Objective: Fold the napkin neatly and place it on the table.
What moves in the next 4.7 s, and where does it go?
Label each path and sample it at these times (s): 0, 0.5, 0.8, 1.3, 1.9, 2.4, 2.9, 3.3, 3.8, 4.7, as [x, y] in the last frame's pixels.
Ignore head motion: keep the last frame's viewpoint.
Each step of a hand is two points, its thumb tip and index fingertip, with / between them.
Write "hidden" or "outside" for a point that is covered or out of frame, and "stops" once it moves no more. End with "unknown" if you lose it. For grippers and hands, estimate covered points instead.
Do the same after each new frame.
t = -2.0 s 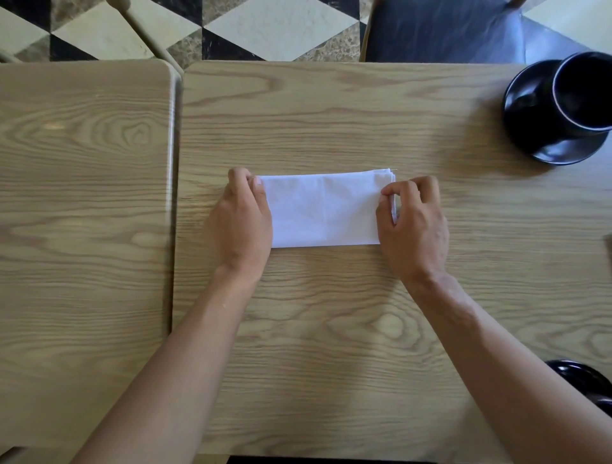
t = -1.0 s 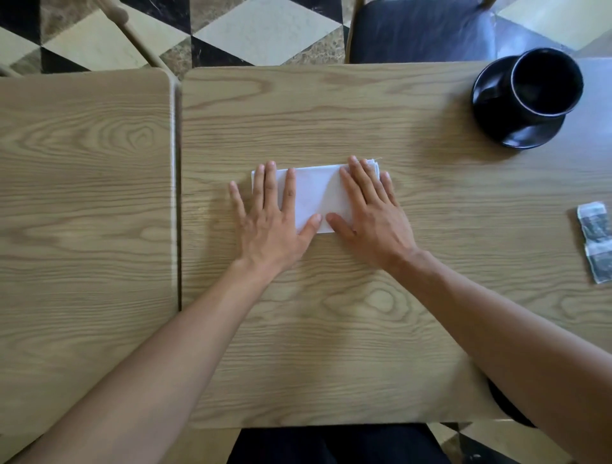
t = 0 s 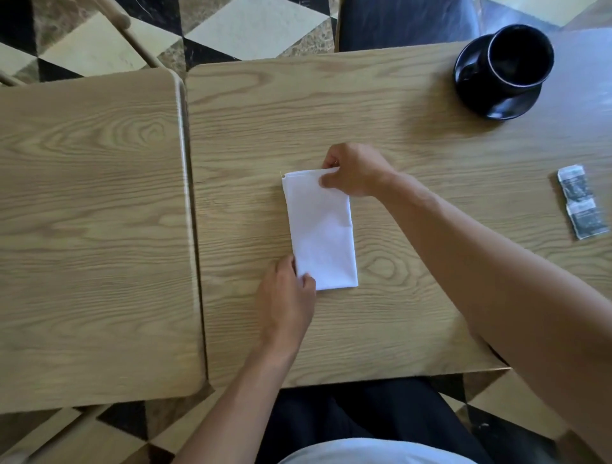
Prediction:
white cloth napkin: [320, 230] [321, 227] [322, 228] [321, 229] [319, 225] [318, 214] [322, 224] [323, 221] [327, 237] [326, 235]
left hand: [303, 275]/[297, 265] [331, 271]/[340, 249] [299, 236]/[294, 215] [294, 244]/[301, 243] [292, 231]/[280, 208] [295, 226]/[318, 209] [295, 231]/[299, 225] [302, 241]/[303, 217] [303, 237]/[305, 226] [324, 263]/[309, 234]
right hand: [322, 180]/[325, 172] [332, 184]/[326, 174] [342, 191]/[341, 173] [334, 204]/[339, 190] [343, 224]/[336, 213] [340, 211]/[330, 192] [347, 221]/[337, 201] [352, 225]/[340, 215] [350, 240]/[340, 221] [350, 250]/[358, 214]

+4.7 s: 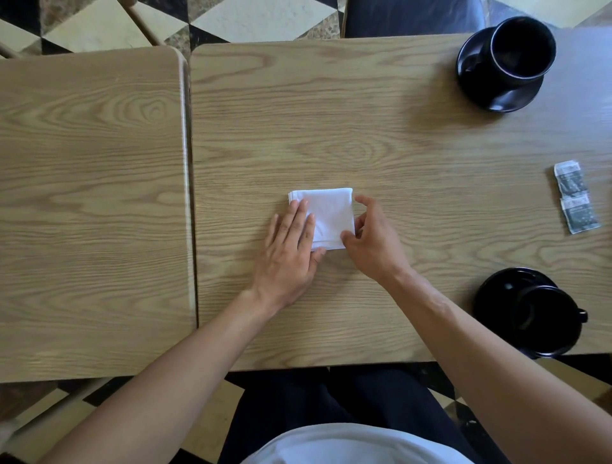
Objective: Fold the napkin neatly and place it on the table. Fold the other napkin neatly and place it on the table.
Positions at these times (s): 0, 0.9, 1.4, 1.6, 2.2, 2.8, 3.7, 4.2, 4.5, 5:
white cloth napkin: [322, 219] [324, 219] [325, 223] [327, 225] [359, 193] [398, 75] [399, 82] stops
left hand: [319, 246]/[306, 218] [326, 221]/[304, 185] [309, 210]/[297, 197] [315, 212]/[302, 196] [342, 204]/[333, 180] [371, 96]/[366, 60] [394, 112]/[360, 77] [412, 171]/[374, 132] [496, 222]/[443, 179] outside/[609, 219]
right hand: [345, 235]/[355, 200] [335, 214]/[342, 180] [339, 215]/[344, 192] [343, 216]/[348, 201] [383, 193]/[375, 181] [426, 86]/[424, 77] [412, 118]/[432, 83] [464, 157]/[483, 118] [551, 215]/[569, 174] outside

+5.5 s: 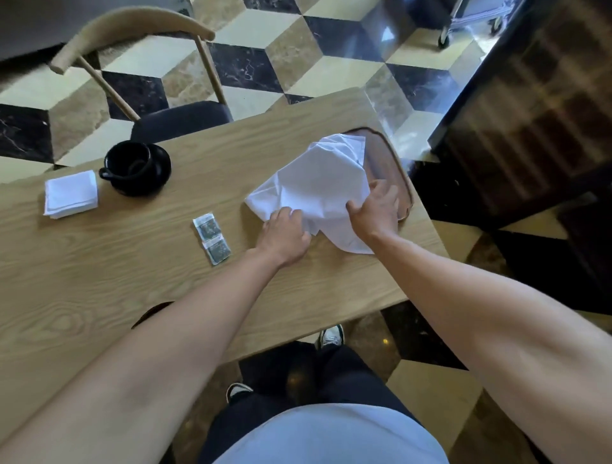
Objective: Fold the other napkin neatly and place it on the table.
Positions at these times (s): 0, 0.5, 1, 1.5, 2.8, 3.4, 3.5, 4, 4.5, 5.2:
white cloth napkin: [318, 188] [312, 192] [293, 176] [257, 204] [231, 237] [262, 177] [269, 165] [272, 148] [299, 187] [307, 138]
left hand: [305, 232]/[298, 217] [312, 218]/[304, 213] [287, 192]/[271, 180] [199, 209]/[212, 191] [153, 209]/[146, 208] [176, 203]/[126, 141] [154, 174]/[120, 144] [147, 138]/[144, 127] [181, 132]/[177, 134] [203, 94]/[210, 111]
right hand: [352, 202]/[374, 191] [334, 198]/[334, 201] [275, 159]/[262, 160] [280, 235]/[282, 187] [245, 203]/[244, 208] [262, 64]/[290, 102] [266, 43]/[298, 88] [228, 4]/[228, 52] [212, 86]/[242, 111] outside

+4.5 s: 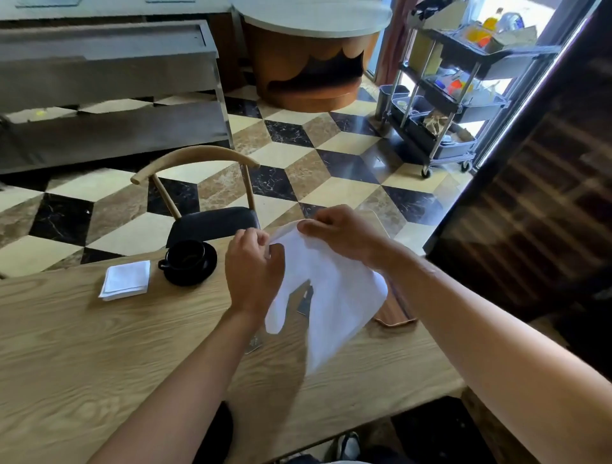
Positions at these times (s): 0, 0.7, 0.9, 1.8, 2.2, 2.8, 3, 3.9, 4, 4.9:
white cloth napkin: [327, 285] [385, 241] [385, 228] [341, 229] [286, 146] [266, 214] [331, 227] [307, 193] [315, 204] [323, 196]
left hand: [273, 247]/[268, 248] [302, 230]/[307, 240] [276, 225]/[293, 236] [216, 172]/[217, 168] [150, 54]/[156, 53] [251, 29]/[258, 44] [252, 24]/[270, 27] [173, 70]/[184, 79] [168, 112]/[176, 116] [213, 228]/[216, 226]
right hand: [301, 222]/[319, 239] [366, 167]/[370, 176] [380, 150]/[382, 160] [415, 165]/[424, 163] [423, 53]/[425, 54] [292, 185]/[279, 144] [286, 208]/[266, 163] [389, 181]/[386, 186] [403, 159]/[396, 166] [422, 182]/[417, 189]

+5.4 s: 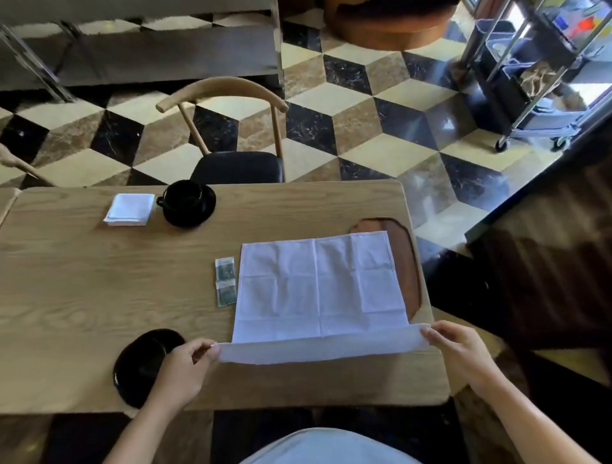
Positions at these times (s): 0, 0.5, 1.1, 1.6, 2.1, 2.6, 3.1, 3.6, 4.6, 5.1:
white cloth napkin: [318, 298] [316, 280] [317, 273] [315, 272] [317, 272] [319, 272] [318, 271] [318, 271] [327, 282] [320, 272]
left hand: [217, 349]/[221, 355] [232, 258]/[231, 259] [242, 241]/[243, 241] [240, 243]/[239, 246] [241, 244]/[240, 242] [243, 241]/[240, 241] [309, 296]/[300, 271] [286, 301]/[270, 275] [378, 258]/[391, 264] [370, 239]/[375, 246]
right hand: [420, 330]/[419, 336] [395, 251]/[395, 252] [385, 230]/[386, 231] [380, 225]/[384, 230] [385, 226]/[389, 231] [387, 227]/[390, 231] [322, 292]/[325, 268] [366, 290]/[383, 265] [400, 295]/[403, 302] [379, 282]/[382, 285]

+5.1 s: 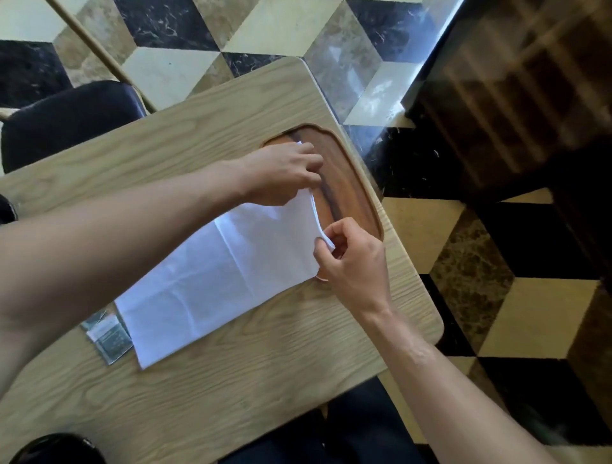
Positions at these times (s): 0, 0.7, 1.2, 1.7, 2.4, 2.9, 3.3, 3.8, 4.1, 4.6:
white cloth napkin: [225, 263] [165, 281] [163, 283] [164, 284] [177, 279] [183, 279] [175, 280] [179, 282] [181, 280] [173, 282]
right hand: [317, 242]/[322, 245] [154, 351]/[147, 342] [153, 359]/[143, 349] [128, 365]/[147, 357] [198, 285]/[201, 235] [184, 254]/[188, 206] [207, 294]/[211, 247] [200, 224]/[212, 198] [196, 213]/[194, 208] [195, 222]/[190, 209]

